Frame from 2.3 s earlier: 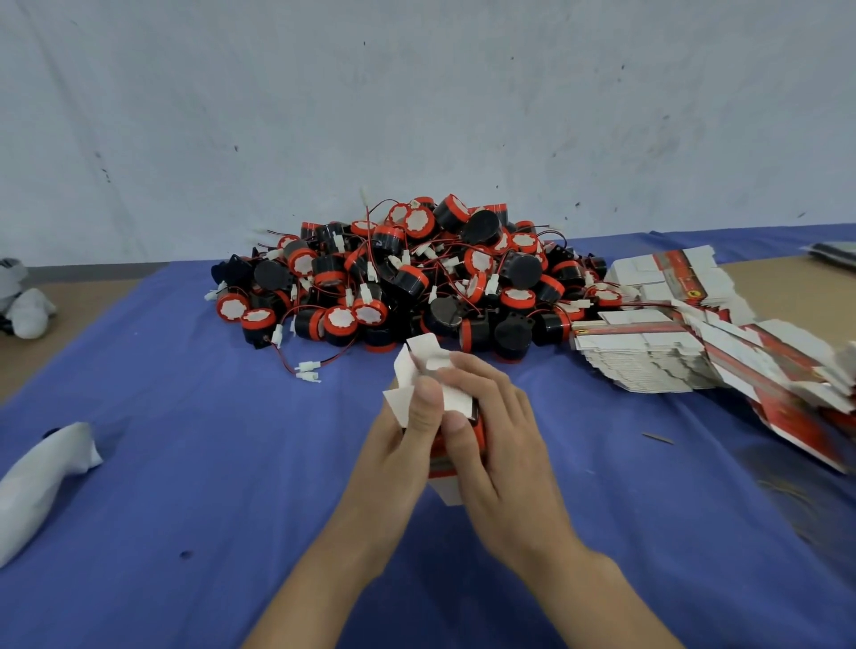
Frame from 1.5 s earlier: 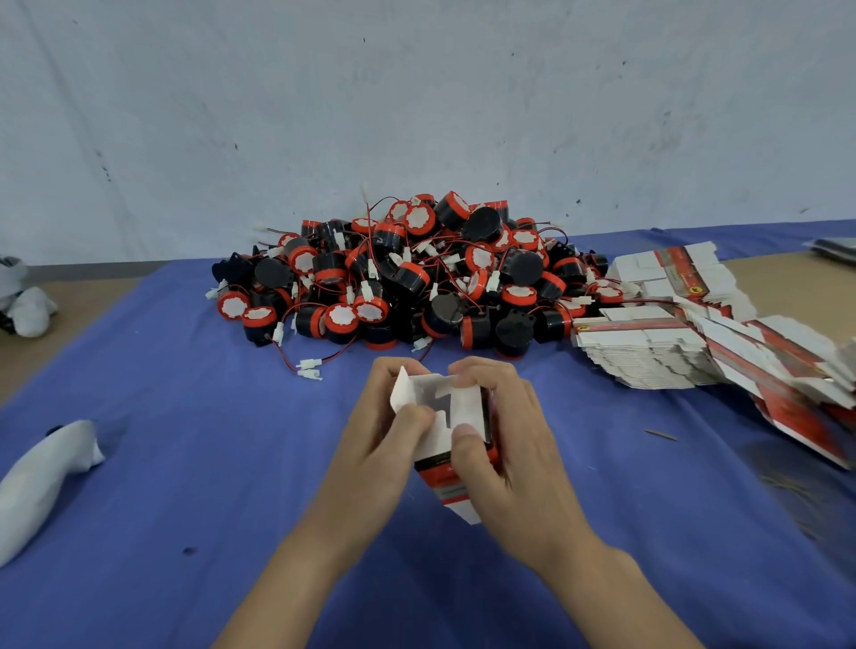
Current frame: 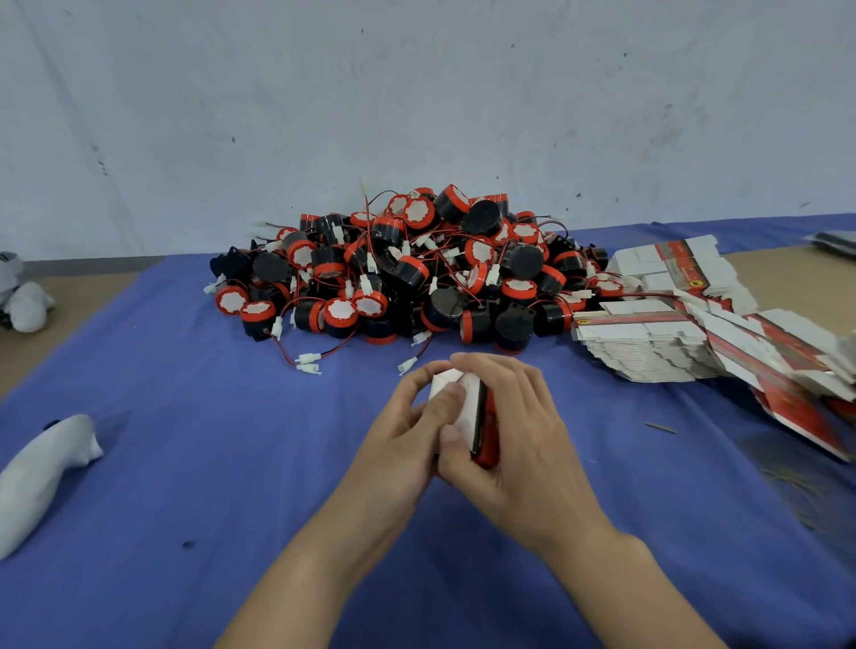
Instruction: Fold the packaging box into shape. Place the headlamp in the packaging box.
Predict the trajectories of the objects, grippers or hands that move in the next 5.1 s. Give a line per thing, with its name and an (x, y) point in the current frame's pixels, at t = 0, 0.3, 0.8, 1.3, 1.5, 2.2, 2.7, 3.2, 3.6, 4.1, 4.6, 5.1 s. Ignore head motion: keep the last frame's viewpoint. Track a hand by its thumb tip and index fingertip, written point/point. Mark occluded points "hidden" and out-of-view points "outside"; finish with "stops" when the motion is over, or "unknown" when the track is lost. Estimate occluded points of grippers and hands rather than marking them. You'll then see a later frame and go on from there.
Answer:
red and white packaging box: (463, 420) (451, 422) (459, 406) (423, 390) (439, 412) (522, 400) (522, 386) stops
red and black headlamp: (444, 308) (444, 308) (444, 308) (444, 308) (444, 308) (444, 308) (444, 308) (419, 326) (325, 395) (462, 419) (487, 426) (666, 348)
left hand: (462, 387)/(470, 365) (463, 397)/(462, 366) (421, 367)/(472, 368) (447, 419)/(463, 410) (454, 461)/(485, 450) (412, 395)/(415, 365) (426, 372)/(418, 360) (365, 327)/(368, 324) (260, 299)/(254, 289) (407, 253)/(417, 235) (367, 274)/(374, 262) (597, 413)/(587, 410)
right hand: (448, 426)/(451, 358) (423, 439)/(441, 358) (488, 407)/(467, 334) (480, 381)/(457, 351) (461, 391)/(459, 358) (519, 375)/(533, 346) (557, 353)/(575, 323) (569, 360)/(589, 325) (584, 348)/(586, 306) (422, 426)/(437, 374) (524, 372)/(463, 370) (711, 315)/(666, 309)

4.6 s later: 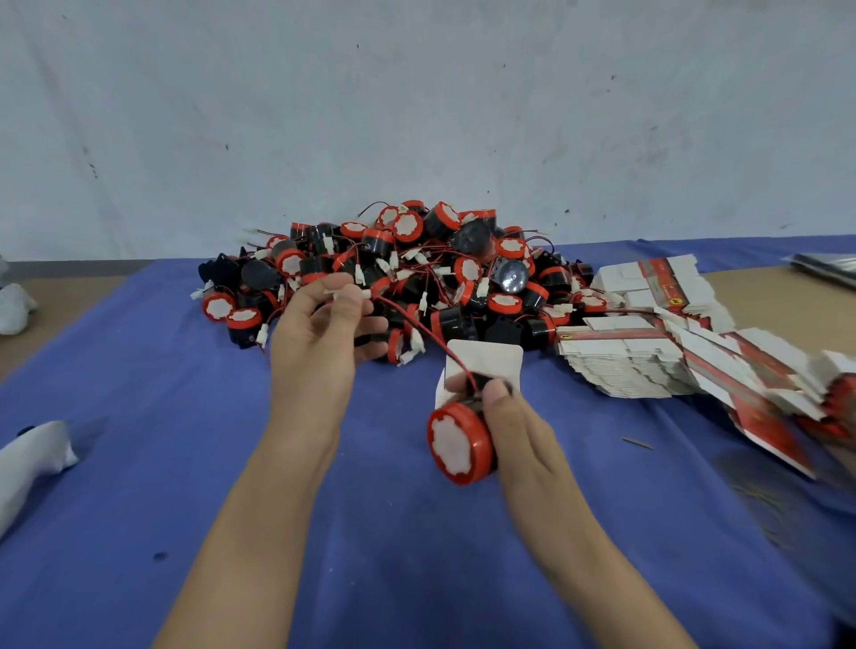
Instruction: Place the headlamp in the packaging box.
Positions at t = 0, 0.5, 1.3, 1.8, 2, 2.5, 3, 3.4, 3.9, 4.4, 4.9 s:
red and black headlamp: (463, 440) (639, 366) (511, 403) (498, 367) (487, 364) (491, 362) (494, 359) (491, 357) (488, 358) (492, 359) (439, 341)
left hand: (349, 287)/(356, 276) (569, 429)/(560, 425) (516, 386)/(523, 392) (459, 345)/(502, 358) (454, 371)/(481, 356) (468, 366)/(496, 349) (487, 368)/(503, 347) (495, 378)/(494, 348) (491, 378)/(490, 349) (493, 378)/(491, 341) (449, 357)/(440, 318)
right hand: (496, 388)/(440, 385) (681, 335)/(639, 328) (517, 358)/(485, 375) (507, 374)/(518, 348) (498, 375)/(510, 337) (498, 380)/(514, 327) (491, 379)/(516, 328) (489, 386)/(509, 326) (500, 374)/(508, 321) (501, 378)/(509, 329) (519, 375)/(559, 313)

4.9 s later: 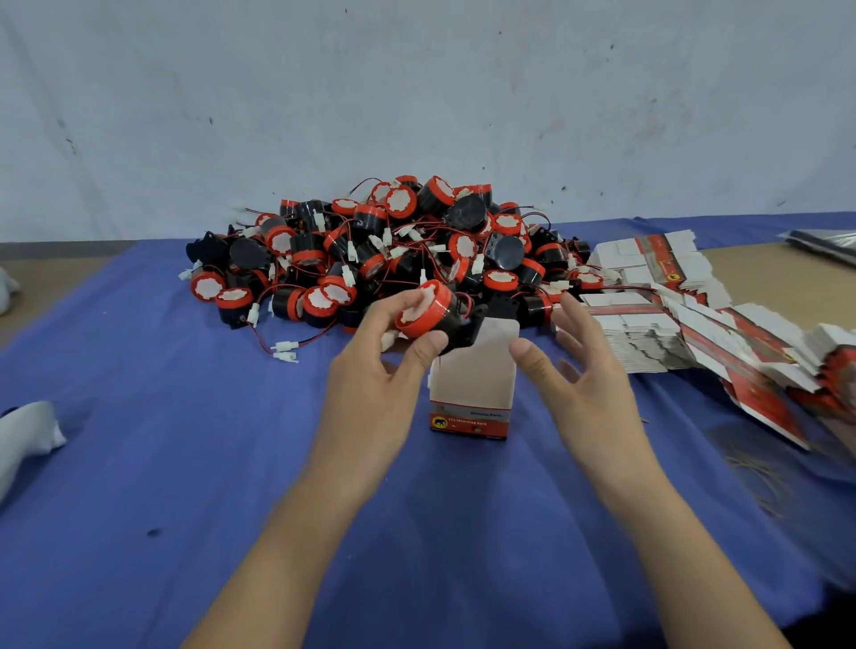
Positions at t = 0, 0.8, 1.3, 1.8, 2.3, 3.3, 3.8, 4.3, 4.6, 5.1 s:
red and white packaging box: (472, 392) (448, 395) (449, 398) (452, 402) (453, 410) (444, 414) (447, 417) (450, 419) (453, 422) (434, 425)
red and black headlamp: (433, 314) (450, 377) (449, 401) (451, 404) (450, 411) (453, 413) (453, 416) (459, 417) (454, 418) (442, 420)
left hand: (444, 330)/(434, 290) (452, 403)/(440, 368) (419, 404)/(456, 372) (427, 393)/(441, 381) (439, 358)/(447, 347) (411, 406)/(449, 373) (393, 452)/(437, 413) (433, 435)/(446, 402) (411, 394)/(428, 371) (397, 385)/(398, 371)
right hand: (515, 347)/(556, 285) (446, 429)/(467, 375) (449, 421)/(468, 374) (465, 391)/(473, 387) (465, 402)/(463, 390) (479, 398)/(457, 392) (485, 403)/(456, 389) (485, 409)/(460, 397) (487, 410)/(459, 388) (484, 365)/(442, 397)

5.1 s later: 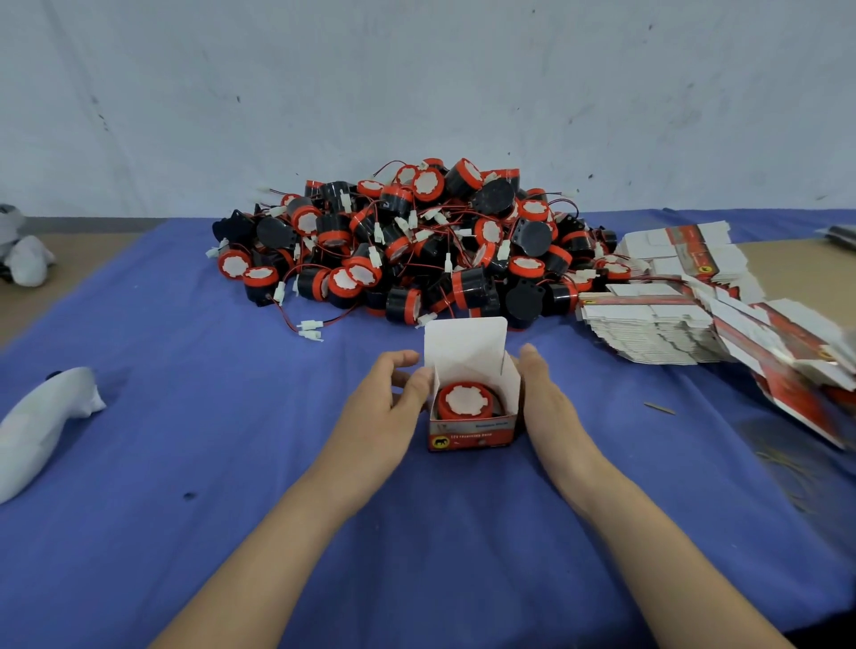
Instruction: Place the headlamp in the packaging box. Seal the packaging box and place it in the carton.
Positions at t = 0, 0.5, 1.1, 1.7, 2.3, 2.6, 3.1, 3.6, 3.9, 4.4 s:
red and white packaging box: (471, 401) (469, 407) (469, 416) stops
left hand: (426, 364)/(426, 352) (442, 382)/(449, 362) (422, 378)/(458, 381) (462, 431)/(471, 403) (454, 405)/(457, 403) (453, 412)/(458, 410) (459, 428)/(460, 408) (456, 428)/(456, 418) (456, 430)/(460, 417) (454, 443)/(458, 417)
right hand: (512, 349)/(470, 379) (479, 388)/(468, 361) (477, 440)/(475, 380) (484, 426)/(468, 399) (488, 406)/(468, 389) (487, 418)/(468, 400) (490, 436)/(468, 402) stops

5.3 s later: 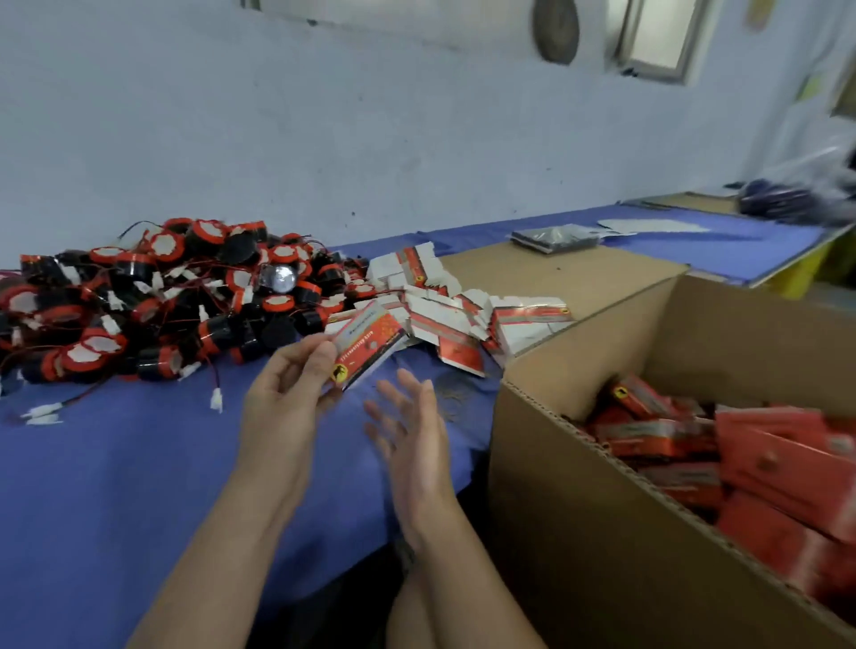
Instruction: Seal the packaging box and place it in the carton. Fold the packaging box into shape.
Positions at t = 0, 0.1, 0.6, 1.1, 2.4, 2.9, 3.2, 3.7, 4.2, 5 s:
red and white packaging box: (364, 344) (454, 291) hidden hidden hidden hidden hidden hidden hidden hidden
red and white packaging box: hidden hidden hidden (364, 319) (297, 337) (260, 356) (214, 368) (193, 401) (253, 375) (338, 340)
left hand: (328, 344)/(334, 338) (423, 290)/(425, 284) (390, 313)/(402, 310) (244, 355)/(247, 344) (238, 303)/(254, 293) (233, 334)/(242, 324) (218, 346)/(215, 320) (179, 345)/(146, 307) (164, 328)/(175, 308) (237, 323)/(188, 316)
right hand: (420, 381)/(392, 372) (417, 392)/(389, 391) (402, 375)/(384, 381) (329, 352)/(319, 339) (373, 309)/(362, 298) (258, 324)/(298, 297) (217, 344)/(244, 309) (212, 367)/(220, 335) (244, 350)/(273, 312) (333, 315)/(346, 298)

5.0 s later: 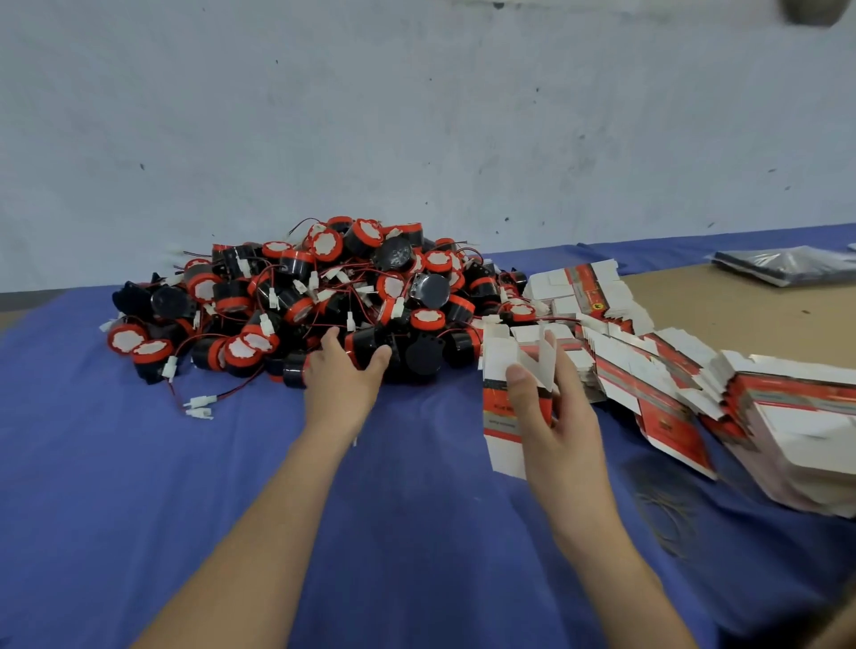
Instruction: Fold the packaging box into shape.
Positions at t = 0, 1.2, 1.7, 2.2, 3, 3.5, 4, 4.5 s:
red and white packaging box: (515, 401) (394, 438) (361, 463) (360, 475) (351, 491) (341, 496) (353, 489) (349, 492)
red and black headlamp: (366, 345) (238, 429) (190, 480) stops
left hand: (383, 345)/(334, 327) (259, 438)/(242, 386) (313, 432)/(315, 374) (339, 448)/(343, 396) (332, 462)/(341, 393) (318, 465)/(338, 414) (310, 419)/(351, 393) (359, 457)/(373, 421)
right hand: (520, 370)/(526, 338) (397, 406)/(429, 343) (367, 430)/(392, 359) (391, 418)/(362, 395) (348, 441)/(337, 446) (352, 462)/(329, 414) (365, 456)/(360, 427) (303, 501)/(354, 388)

